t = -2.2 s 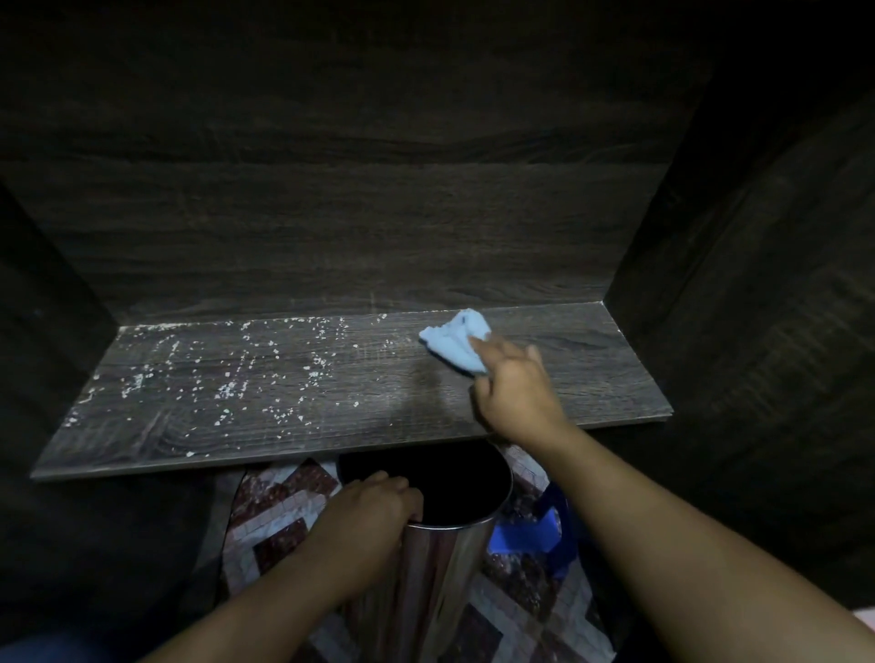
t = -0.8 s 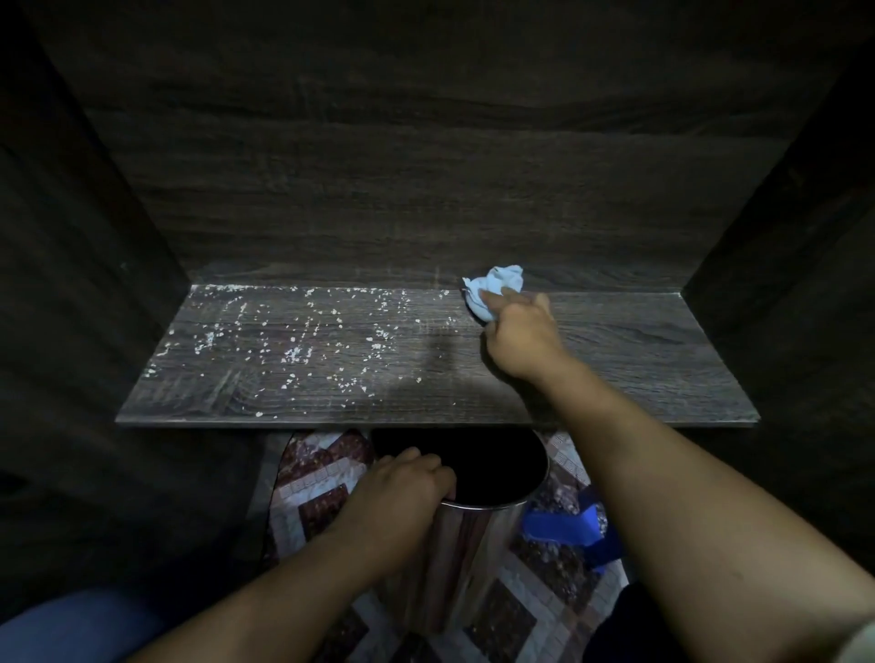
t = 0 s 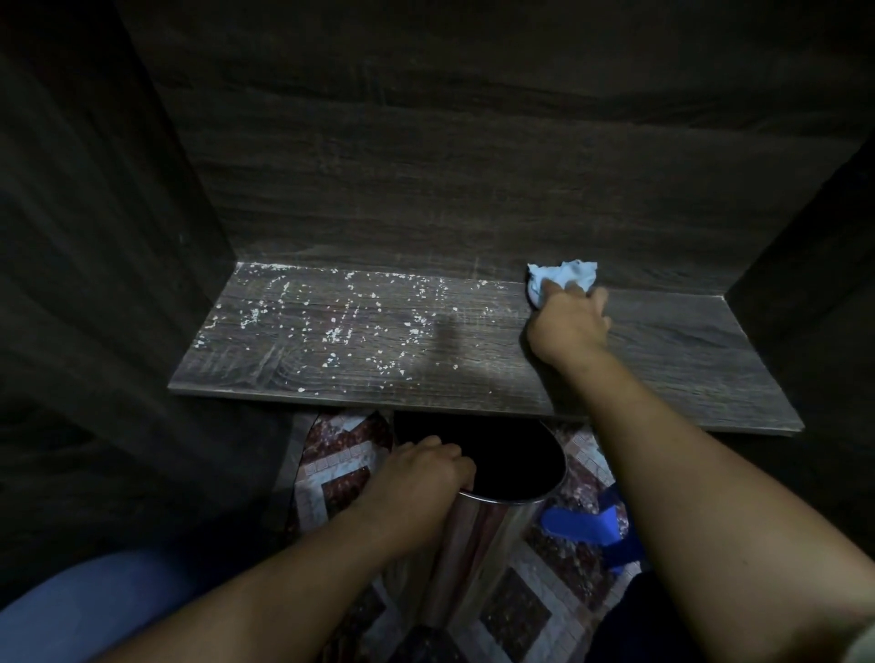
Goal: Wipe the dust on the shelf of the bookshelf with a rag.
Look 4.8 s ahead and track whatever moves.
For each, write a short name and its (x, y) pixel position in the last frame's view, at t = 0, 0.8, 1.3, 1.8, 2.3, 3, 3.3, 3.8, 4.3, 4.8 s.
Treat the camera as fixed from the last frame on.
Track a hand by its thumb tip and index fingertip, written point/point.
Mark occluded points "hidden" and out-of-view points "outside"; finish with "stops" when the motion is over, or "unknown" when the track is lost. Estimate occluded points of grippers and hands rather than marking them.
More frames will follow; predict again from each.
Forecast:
light blue rag: (561, 282) (507, 248) (476, 282) (479, 308) (526, 334) (582, 341) (508, 349) (540, 324) (466, 363) (482, 390)
stainless steel trash can: (472, 513) (458, 505) (433, 504) (443, 509) (462, 535) (476, 533) (468, 530) (459, 529) (454, 532) (458, 540)
left hand: (457, 485)/(472, 469) (452, 479)/(462, 468) (419, 481)/(439, 468) (434, 480)/(447, 468) (449, 484)/(470, 475) (458, 485)/(474, 479) (454, 483)/(468, 475) (444, 485)/(460, 474) (437, 478)/(456, 469) (436, 485)/(460, 474)
right hand: (543, 315)/(547, 280) (540, 277)/(519, 249) (514, 298)/(485, 277) (521, 328)/(489, 307) (562, 369)/(544, 333) (580, 379)/(586, 350) (523, 383)/(514, 355) (553, 365)/(550, 319) (508, 397)/(473, 353) (535, 398)/(488, 374)

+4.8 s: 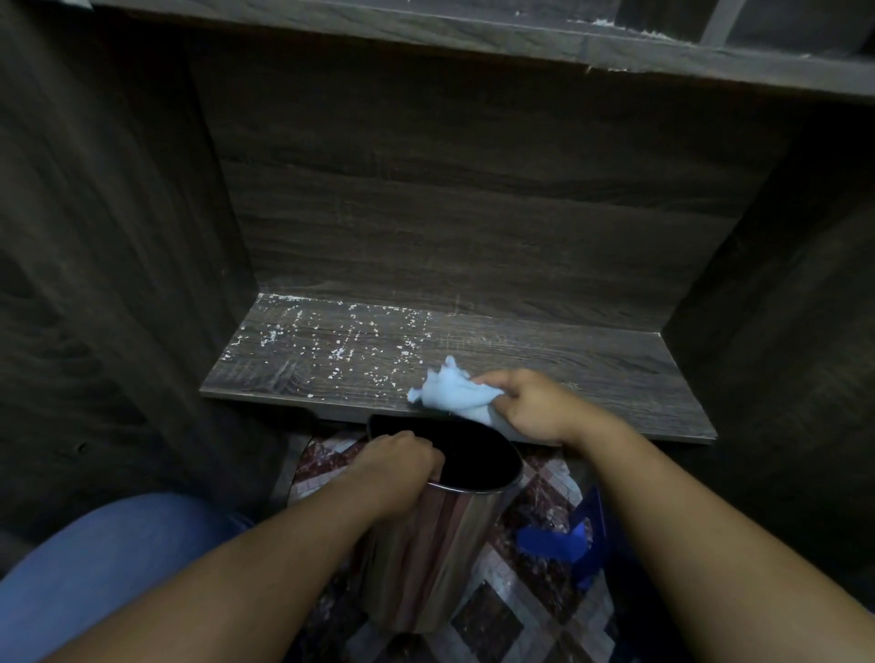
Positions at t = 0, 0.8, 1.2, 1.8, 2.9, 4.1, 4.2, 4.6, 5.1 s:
light blue rag: (457, 392) (474, 404) (484, 392) (472, 375) (521, 365) (487, 326) (518, 307) (517, 314) (455, 328)
stainless steel trash can: (435, 514) (438, 519) (457, 521) (453, 518) (464, 515) (447, 510) (443, 507) (436, 500) (446, 510)
left hand: (418, 468)/(438, 462) (424, 479)/(441, 473) (441, 483)/(458, 476) (439, 477)/(457, 468) (454, 469)/(466, 466) (434, 471)/(451, 466) (429, 469)/(447, 465) (425, 459)/(439, 454) (431, 471)/(445, 465)
right hand: (498, 398)/(462, 381) (509, 422)/(483, 400) (516, 415)/(506, 391) (513, 409)/(498, 382) (519, 402)/(527, 363) (504, 358)/(501, 330) (526, 344)/(530, 310) (487, 346)/(507, 318) (482, 349)/(457, 331)

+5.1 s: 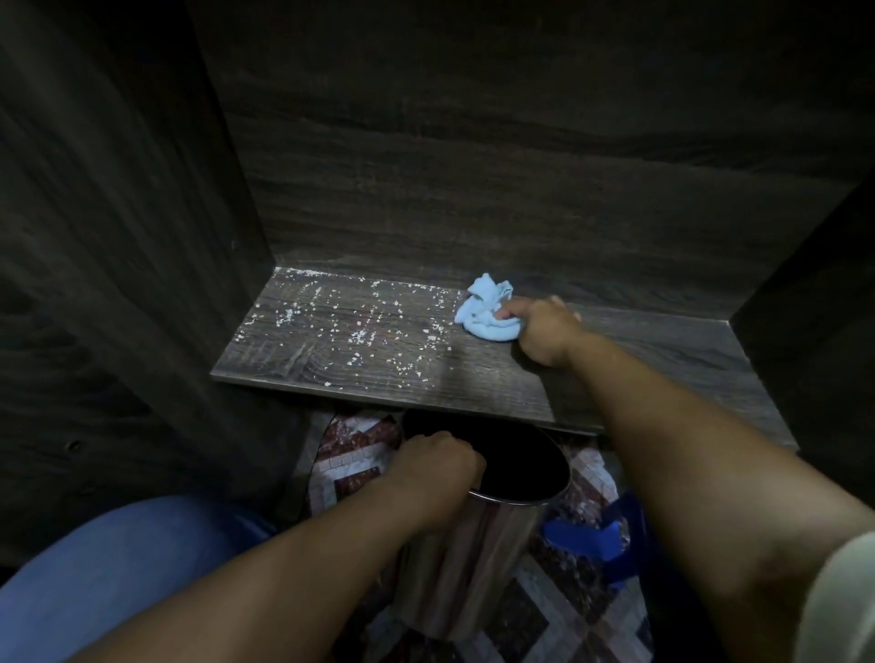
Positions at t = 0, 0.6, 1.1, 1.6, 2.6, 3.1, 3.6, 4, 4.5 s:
light blue rag: (488, 310) (517, 416) (530, 395) (513, 409) (511, 370) (527, 376) (527, 376) (527, 376) (542, 382)
stainless steel trash can: (474, 519) (465, 527) (478, 532) (479, 528) (510, 515) (508, 501) (495, 478) stops
left hand: (458, 475)/(474, 467) (455, 483)/(475, 478) (464, 491)/(483, 480) (471, 477)/(488, 470) (490, 507)/(499, 495) (478, 520)/(493, 501) (482, 537)/(484, 513) (486, 485)/(487, 461) (524, 416)/(531, 368)
right hand: (519, 336)/(491, 314) (563, 433)/(524, 419) (572, 439)/(543, 401) (558, 441)/(530, 415) (564, 415)/(535, 373) (553, 501)/(543, 485) (535, 521)/(523, 506) (535, 511)/(530, 494) (536, 519)/(532, 500)

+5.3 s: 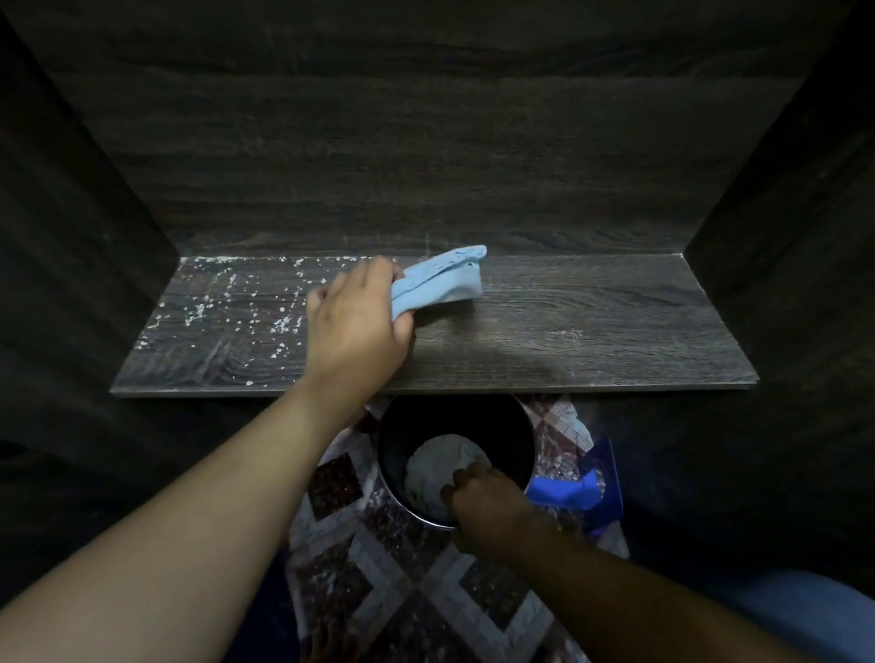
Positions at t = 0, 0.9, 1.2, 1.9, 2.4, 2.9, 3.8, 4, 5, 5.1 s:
light blue rag: (429, 283) (327, 244) (343, 290) (339, 292) (356, 315) (415, 354) (427, 354) (443, 371) (424, 334) (397, 288)
stainless steel trash can: (455, 458) (407, 498) (427, 505) (417, 482) (413, 485) (410, 494) (425, 495) (443, 501) (424, 495) (420, 490)
left hand: (402, 309)/(395, 280) (297, 267)/(265, 245) (315, 311)/(288, 291) (310, 311)/(288, 291) (330, 340)/(318, 317) (394, 367)/(386, 358) (395, 366)/(414, 353) (418, 378)/(410, 370) (399, 342)/(407, 335) (369, 306)/(378, 294)
right hand: (463, 517)/(448, 480) (438, 485)/(424, 476) (484, 512)/(471, 503) (447, 496)/(436, 487) (457, 528)/(436, 505) (450, 514)/(437, 504) (452, 495)/(438, 487) (474, 525)/(470, 532) (451, 522)/(435, 507) (449, 528)/(431, 507)

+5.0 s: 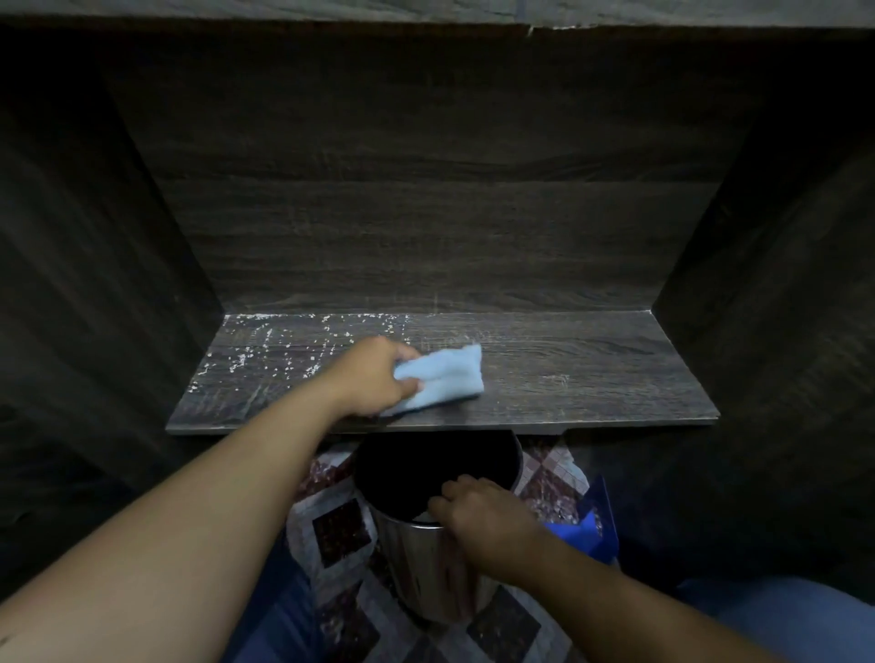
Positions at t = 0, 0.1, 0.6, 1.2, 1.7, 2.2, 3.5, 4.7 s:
light blue rag: (436, 377) (413, 339) (388, 337) (433, 381) (415, 356) (461, 396) (481, 370) (375, 367)
stainless steel trash can: (437, 521) (434, 516) (425, 501) (440, 510) (438, 506) (458, 516) (453, 522) (427, 513)
left hand: (417, 383)/(423, 377) (393, 353)/(399, 344) (365, 344)/(366, 327) (417, 392)/(417, 376) (398, 363)/(393, 347) (448, 399)/(447, 388) (456, 381)/(468, 365) (361, 387)/(350, 375)
right hand: (462, 546)/(448, 531) (460, 552)/(445, 531) (453, 528)/(440, 514) (454, 506)/(441, 493) (451, 494)/(435, 481) (471, 522)/(462, 508) (465, 518)/(448, 502) (435, 514)/(417, 493)

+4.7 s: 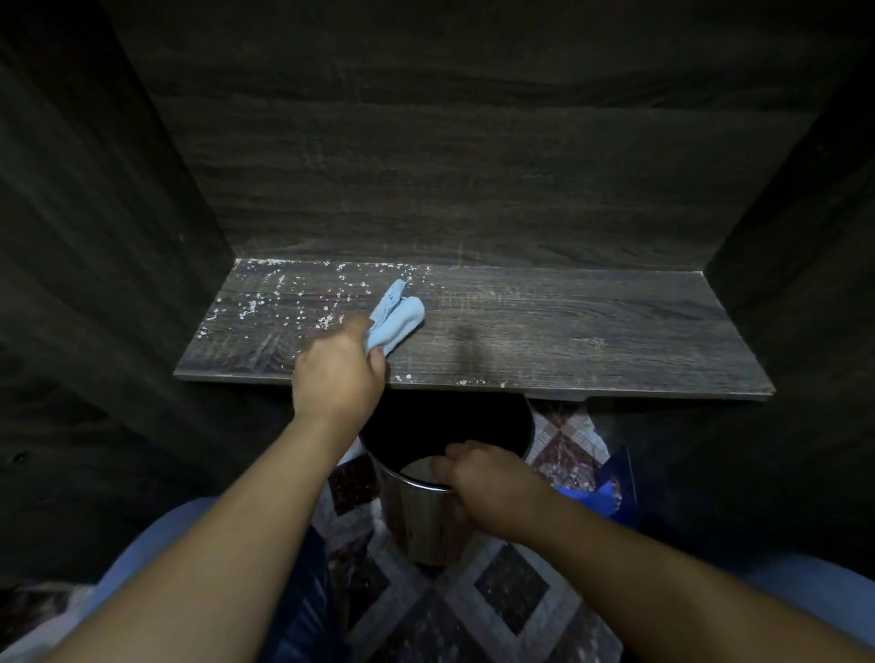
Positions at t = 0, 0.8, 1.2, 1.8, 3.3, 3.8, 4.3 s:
light blue rag: (392, 321) (510, 364) (497, 340) (463, 330) (447, 301) (447, 294) (452, 240)
stainless steel trash can: (442, 477) (488, 489) (483, 493) (479, 478) (456, 457) (452, 461) (469, 447)
left hand: (376, 341)/(364, 328) (488, 372)/(498, 357) (458, 352)/(475, 330) (432, 337)/(445, 315) (416, 306)/(436, 287) (414, 307)/(434, 293) (427, 256)/(431, 250)
right hand: (450, 478)/(433, 455) (497, 493)/(474, 473) (495, 495)/(474, 472) (487, 474)/(468, 455) (472, 485)/(464, 475) (473, 518)/(461, 482) (477, 471)/(469, 462)

